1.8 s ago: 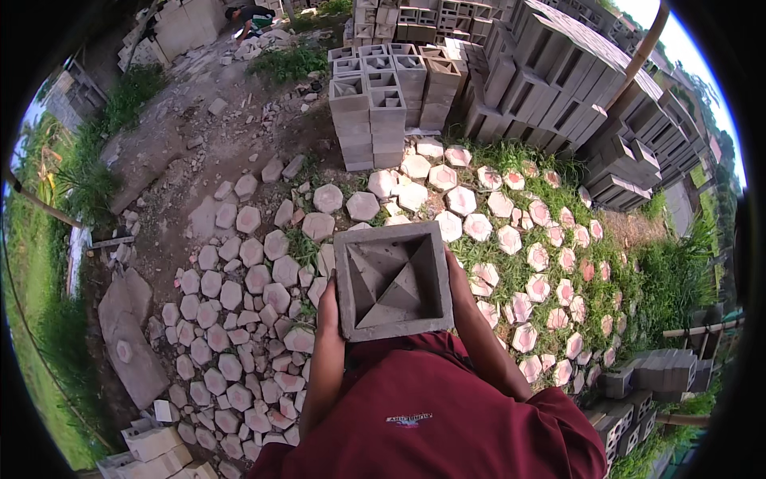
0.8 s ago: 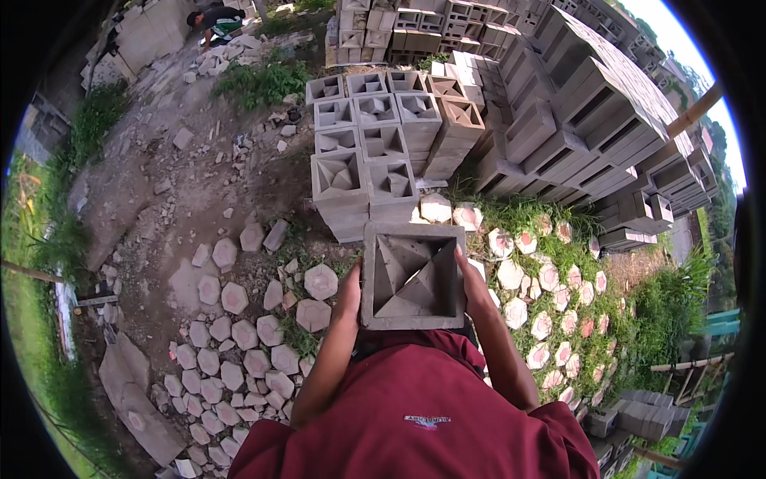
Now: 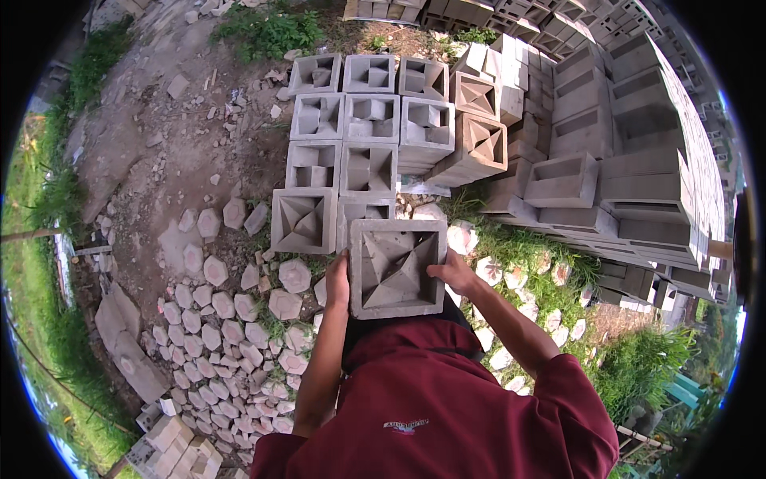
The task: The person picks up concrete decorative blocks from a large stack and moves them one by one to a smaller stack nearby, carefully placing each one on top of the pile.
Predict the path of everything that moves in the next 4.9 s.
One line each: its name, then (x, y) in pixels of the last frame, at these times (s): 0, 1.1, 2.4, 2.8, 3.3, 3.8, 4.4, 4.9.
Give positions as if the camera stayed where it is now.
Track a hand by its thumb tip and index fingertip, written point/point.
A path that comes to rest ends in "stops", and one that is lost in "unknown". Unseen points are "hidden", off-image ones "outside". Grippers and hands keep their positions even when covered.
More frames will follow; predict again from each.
gray square concrete block with triangular pattern: (399, 268) (392, 251) (375, 230) (374, 229) (369, 228) (369, 221) stops
left hand: (343, 253)/(354, 249) (341, 268)/(360, 253) (330, 254)/(334, 238) (328, 248)/(337, 233) (323, 264)/(342, 254) (294, 217)/(315, 207) (340, 237)/(351, 246) (449, 315)/(444, 320)
right hand: (429, 270)/(423, 249) (417, 258)/(415, 245) (398, 236)/(401, 226) (397, 235)/(399, 224) (388, 229)/(398, 221) (403, 209)/(401, 206) (421, 288)/(426, 278) (420, 397)/(425, 389)

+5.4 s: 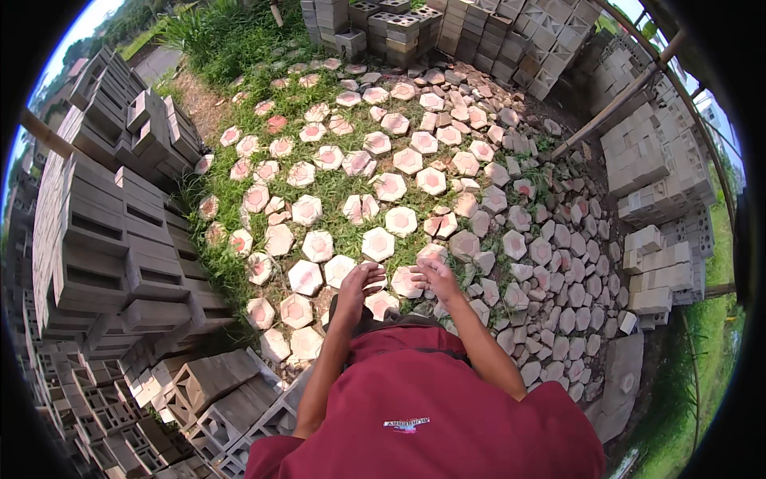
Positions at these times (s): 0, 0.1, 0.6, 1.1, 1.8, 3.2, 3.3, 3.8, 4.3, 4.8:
left hand: (363, 266)/(375, 266) (362, 258)/(373, 259) (332, 162)/(342, 169) (362, 148)/(368, 158) (412, 72)/(415, 76) (483, 30)/(486, 33) (484, 30)/(487, 33) (484, 35)/(487, 39) (474, 17)/(476, 21) (484, 26)/(487, 29)
right hand: (420, 264)/(415, 262) (421, 261)/(417, 260) (386, 196)/(388, 199) (398, 165)/(401, 169) (435, 89)/(433, 94) (505, 46)/(503, 50) (505, 48)/(502, 51) (501, 50)/(499, 54) (492, 26)/(491, 29) (507, 27)/(510, 32)

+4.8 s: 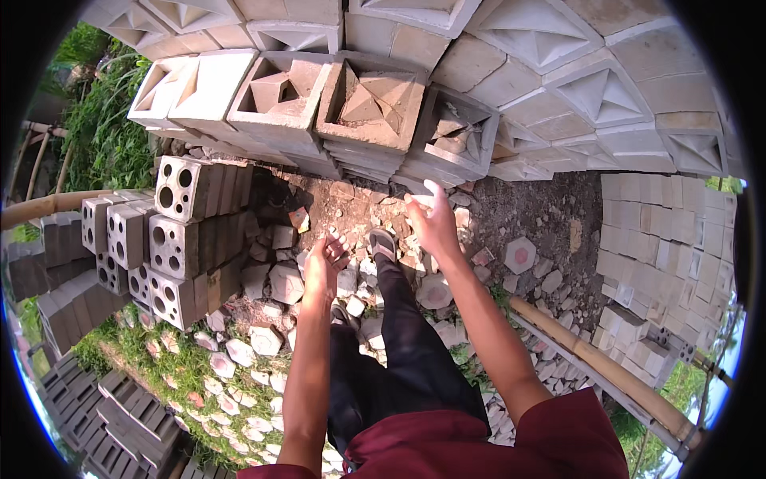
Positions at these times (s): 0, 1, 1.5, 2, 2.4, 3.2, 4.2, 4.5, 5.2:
tan square concrete block with star pattern: (372, 105) (384, 110) (358, 241) (275, 416) (268, 460) outside outside outside outside
left hand: (321, 236)/(336, 237) (319, 224)/(340, 219) (327, 261)/(346, 250) (294, 415)/(294, 401) (298, 462)/(289, 449) outside outside outside outside
right hand: (410, 201)/(428, 185) (416, 129)/(422, 121) (415, 236)/(411, 209) (279, 387)/(271, 356) (240, 442)/(241, 425) outside outside outside outside

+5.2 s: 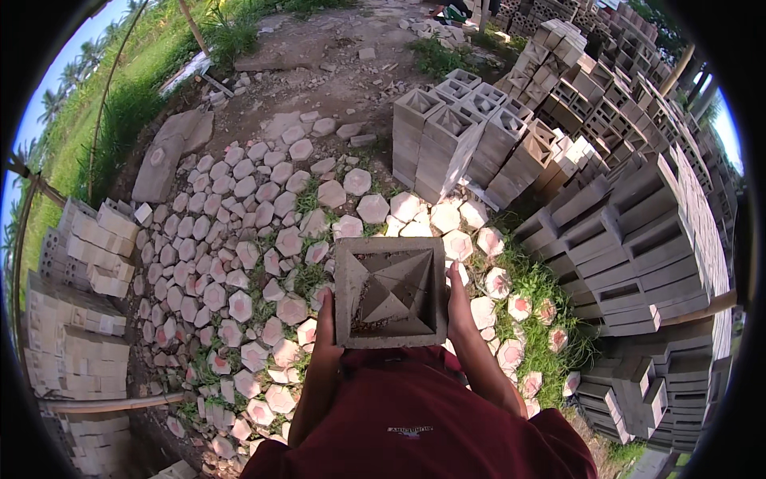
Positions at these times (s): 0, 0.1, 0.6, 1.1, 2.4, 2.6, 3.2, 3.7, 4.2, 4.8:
tan square concrete block with star pattern: (391, 292) (389, 270) (377, 143) (349, 86) (401, 19) (409, 21) (437, 47) (441, 61) (445, 67) (446, 86)
left hand: (326, 290)/(355, 287) (324, 272)/(353, 268) (328, 156)/(350, 160) (309, 101)/(326, 106) (394, 16)/(399, 29) (412, 18)/(414, 33) (450, 44)/(447, 58) (448, 65)/(446, 73) (447, 73)/(446, 76) (448, 84)/(447, 89)
right hand: (457, 267)/(442, 269) (450, 244)/(437, 250) (425, 138)/(419, 152) (386, 77)/(383, 94) (414, 27)/(417, 40) (417, 28)/(420, 43) (439, 56)/(436, 73) (433, 67)/(430, 80) (436, 69)/(437, 83) (436, 82)/(427, 88)

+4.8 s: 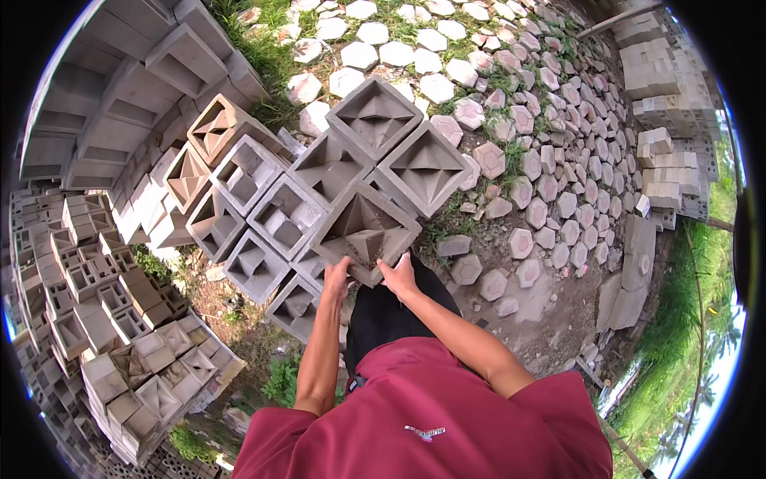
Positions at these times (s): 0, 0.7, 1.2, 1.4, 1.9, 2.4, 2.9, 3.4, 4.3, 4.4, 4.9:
tan square concrete block with star pattern: (366, 232) (378, 217) stops
left hand: (353, 261)/(354, 256) (362, 242)/(361, 242) (351, 221)/(357, 229) (345, 220)/(350, 226) (338, 225)/(347, 224) (320, 241)/(335, 235) (349, 251)/(353, 256) (351, 242)/(359, 248) (405, 209)/(389, 212) (406, 214)/(390, 220) (424, 174)/(409, 172)
right hand: (380, 261)/(397, 252) (386, 248)/(396, 245) (388, 246)/(397, 244) (387, 245)/(396, 242) (387, 243)/(395, 240) (401, 248)/(408, 245) (399, 245)/(402, 245) (426, 221)/(428, 229) (447, 181)/(447, 160) (446, 181)/(444, 160) (471, 170)/(470, 163)

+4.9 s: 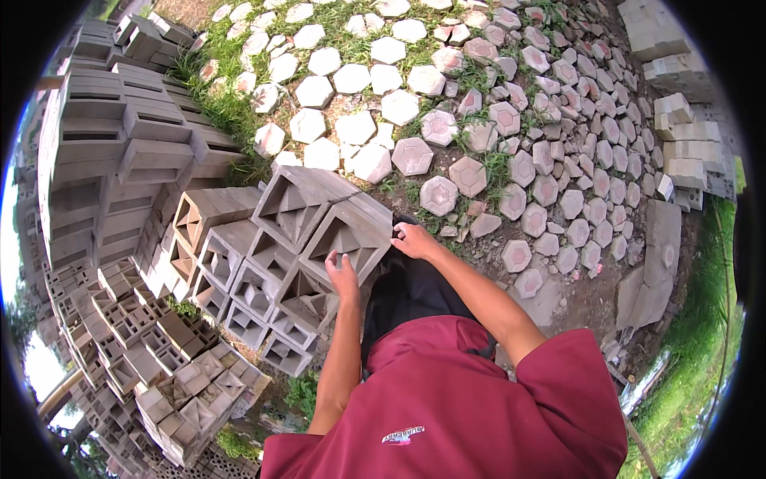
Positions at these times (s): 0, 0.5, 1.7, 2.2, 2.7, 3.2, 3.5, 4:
left hand: (345, 254)/(335, 250) (374, 234)/(377, 229) (475, 23)/(475, 30) outside outside outside outside outside
right hand: (392, 241)/(397, 228) (443, 244)/(448, 236) (522, 50)/(521, 53) outside outside outside outside outside

